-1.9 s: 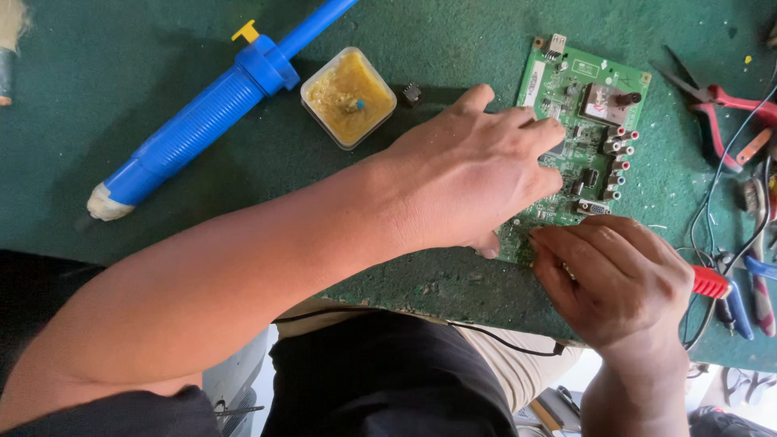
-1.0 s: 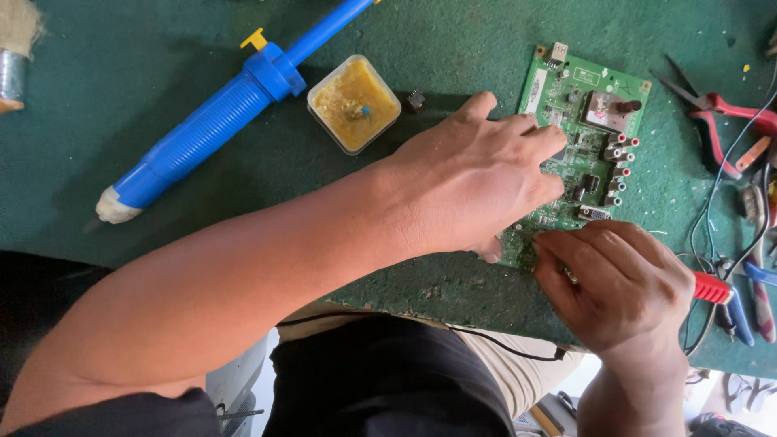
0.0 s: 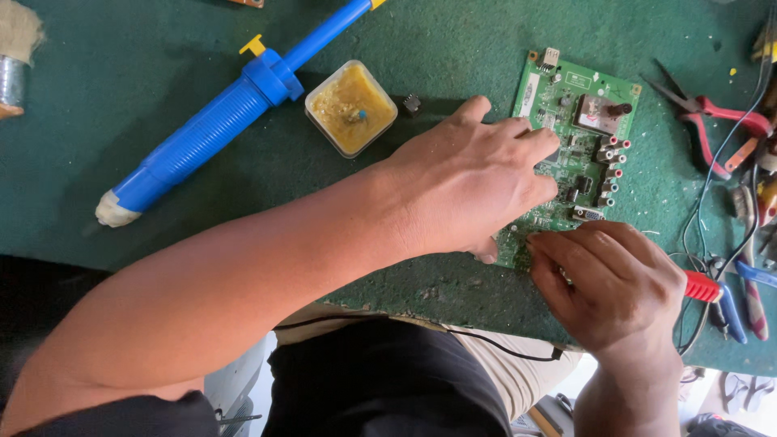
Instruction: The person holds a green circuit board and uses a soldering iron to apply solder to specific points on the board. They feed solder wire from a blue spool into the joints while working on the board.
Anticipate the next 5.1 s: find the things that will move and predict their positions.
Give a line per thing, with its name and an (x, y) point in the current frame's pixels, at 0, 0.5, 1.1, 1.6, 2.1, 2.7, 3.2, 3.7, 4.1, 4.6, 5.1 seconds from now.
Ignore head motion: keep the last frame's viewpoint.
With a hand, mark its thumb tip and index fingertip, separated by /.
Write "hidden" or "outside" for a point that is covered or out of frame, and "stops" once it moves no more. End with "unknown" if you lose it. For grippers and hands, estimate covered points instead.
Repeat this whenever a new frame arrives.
green circuit board with tuner and RCA jacks: (568, 169) (568, 168) (567, 168) (568, 169) (568, 169) (570, 169) (546, 139) (551, 128) (578, 110) (569, 143) outside
red utility knife: (694, 285) (696, 285) (695, 286) (696, 287) (696, 286) (697, 289) (714, 187) (695, 164) (758, 183) outside outside
left hand: (486, 255)/(514, 200) (487, 255)/(519, 197) (487, 256)/(515, 197) (486, 257)/(517, 199) (485, 258)/(518, 198) (486, 255)/(520, 197) (479, 239)/(496, 113) (480, 229)/(495, 109) (497, 179)/(506, 136) (502, 151)/(522, 119) (562, 74)/outside
right hand: (542, 234)/(538, 247) (539, 234)/(538, 248) (542, 235)/(538, 246) (543, 235)/(538, 248) (544, 234)/(540, 247) (544, 235)/(542, 249) (536, 202)/(539, 188) (536, 189)/(542, 191) (588, 159)/(593, 158) (649, 138)/(646, 130) (709, 134)/(733, 122)

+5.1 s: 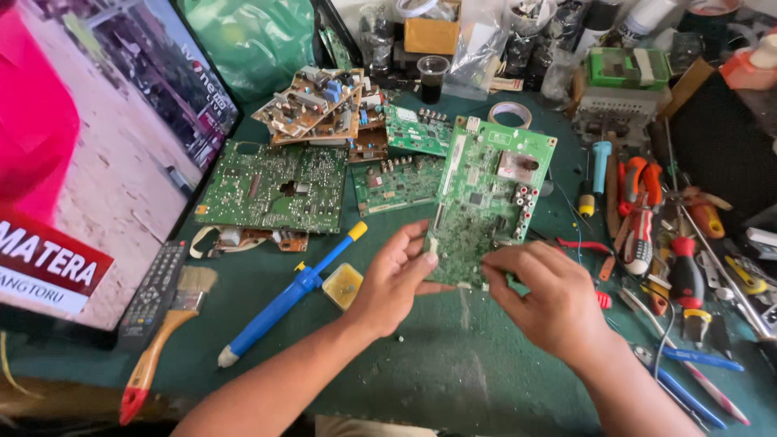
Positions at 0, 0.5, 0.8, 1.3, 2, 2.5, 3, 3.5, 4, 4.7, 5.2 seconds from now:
green circuit board with tuner and RCA jacks: (488, 204) (494, 236) (488, 234) (480, 228) (487, 231) (490, 232) (489, 234) stops
red utility knife: (600, 297) (559, 298) (549, 301) (548, 299) (543, 283) (544, 284) (546, 282) (552, 280) (532, 276) (558, 282) (552, 284)
left hand: (432, 256)/(437, 225) (432, 290)/(436, 264) (433, 285)/(436, 263) (437, 284)/(439, 261) (443, 287)/(443, 262) (440, 290)/(441, 263) (441, 292)/(441, 263) stops
right hand: (488, 269)/(490, 263) (475, 291)/(471, 285) (465, 288)/(466, 285) (463, 293)/(466, 288) (462, 292)/(461, 285) (461, 290)/(460, 284) (461, 291)/(460, 286) (468, 283)/(471, 279) (496, 265)/(503, 263) (470, 288)/(472, 281) (463, 290)/(463, 284)

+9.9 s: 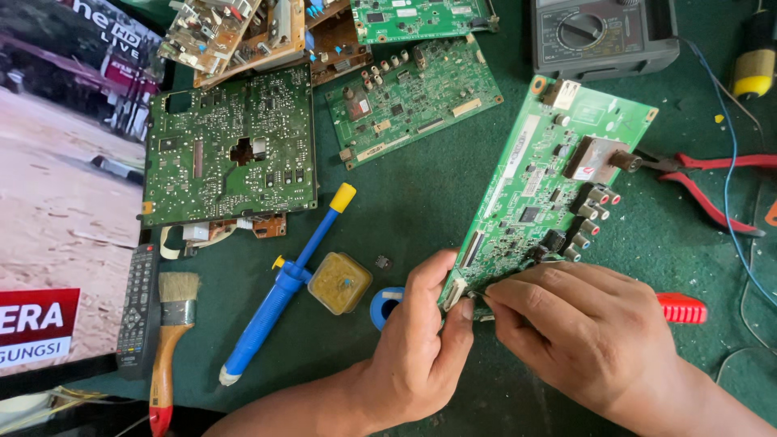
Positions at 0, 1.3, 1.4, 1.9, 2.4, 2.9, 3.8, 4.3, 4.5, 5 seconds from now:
green circuit board with tuner and RCA jacks: (545, 204) (545, 204) (544, 204) (545, 204) (544, 205) (545, 206) (546, 205) (545, 204) (549, 204) (553, 312)
red utility knife: (674, 307) (675, 307) (674, 308) (675, 308) (672, 306) (672, 309) (674, 307) (672, 305) (682, 307) (755, 239)
left hand: (463, 311)/(455, 257) (463, 311)/(455, 257) (463, 310)/(454, 255) (463, 310)/(454, 255) (464, 311)/(455, 255) (464, 312)/(455, 256) (466, 312)/(457, 257) (467, 313)/(456, 254) (468, 312)/(458, 254) (502, 368)/(505, 305)
right hand: (493, 297)/(496, 297) (496, 298)/(498, 298) (496, 296)/(498, 296) (494, 297)/(497, 297) (495, 299)/(497, 296) (494, 299)/(497, 296) (497, 296)/(500, 299) (493, 299)/(496, 296) (506, 295)/(511, 298) outside

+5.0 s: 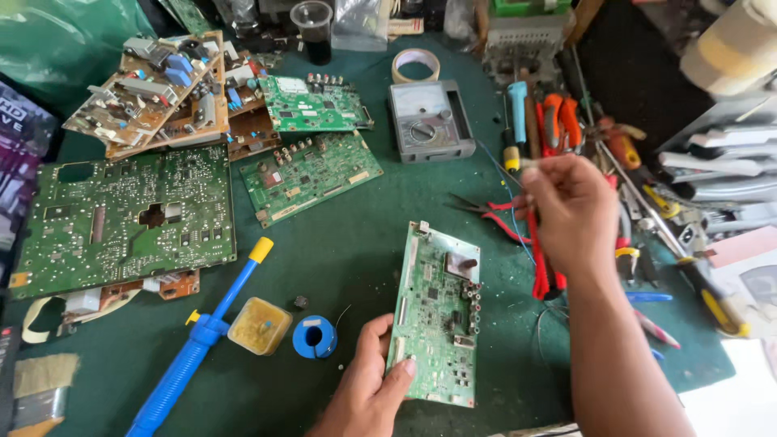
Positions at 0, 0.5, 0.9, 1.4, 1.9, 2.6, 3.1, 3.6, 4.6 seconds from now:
green circuit board with tuner and RCA jacks: (437, 316) (447, 317) (447, 303) (445, 306) (448, 321) stops
red utility knife: (535, 249) (482, 232) (466, 224) stops
teal soldering iron: (517, 100) (517, 100) (502, 88) (513, 72) (545, 316) (634, 382) (651, 382) (675, 392) (683, 423)
left hand: (408, 358)/(403, 316) (412, 360)/(408, 326) (418, 352)/(405, 313) (411, 350)/(419, 321) (359, 300)/(371, 269) (465, 234)/(519, 206) (488, 233)/(533, 215) (508, 240)/(554, 219) (485, 254)/(554, 243)
right hand: (528, 172)/(528, 176) (418, 180)/(428, 190) (501, 99)/(516, 101) (516, 87)/(537, 83) (551, 315)/(568, 316) (593, 356)/(594, 357) (608, 341)/(569, 360) (615, 349)/(598, 378) (633, 382)/(627, 400)

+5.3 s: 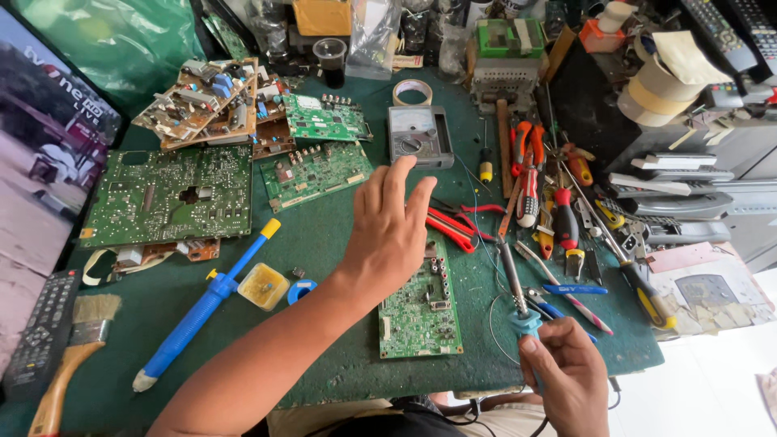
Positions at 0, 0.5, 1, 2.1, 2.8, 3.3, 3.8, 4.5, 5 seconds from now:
teal soldering iron: (526, 323) (636, 400) hidden (555, 330) (500, 348) (481, 343) stops
blue solder wire spool: (301, 293) (302, 293) (303, 293) (348, 333) (369, 344) stops
left hand: (415, 206)/(428, 181) (389, 286)/(358, 293) (319, 307)/(305, 280) (370, 342)/(359, 314) (379, 357)/(374, 321) stops
right hand: (527, 341)/(540, 341) (646, 364)/(623, 354) (662, 380)/(636, 371) (560, 346)/(574, 335) (511, 357)/(519, 342) (491, 346)/(498, 338) (489, 345)/(498, 339) stops

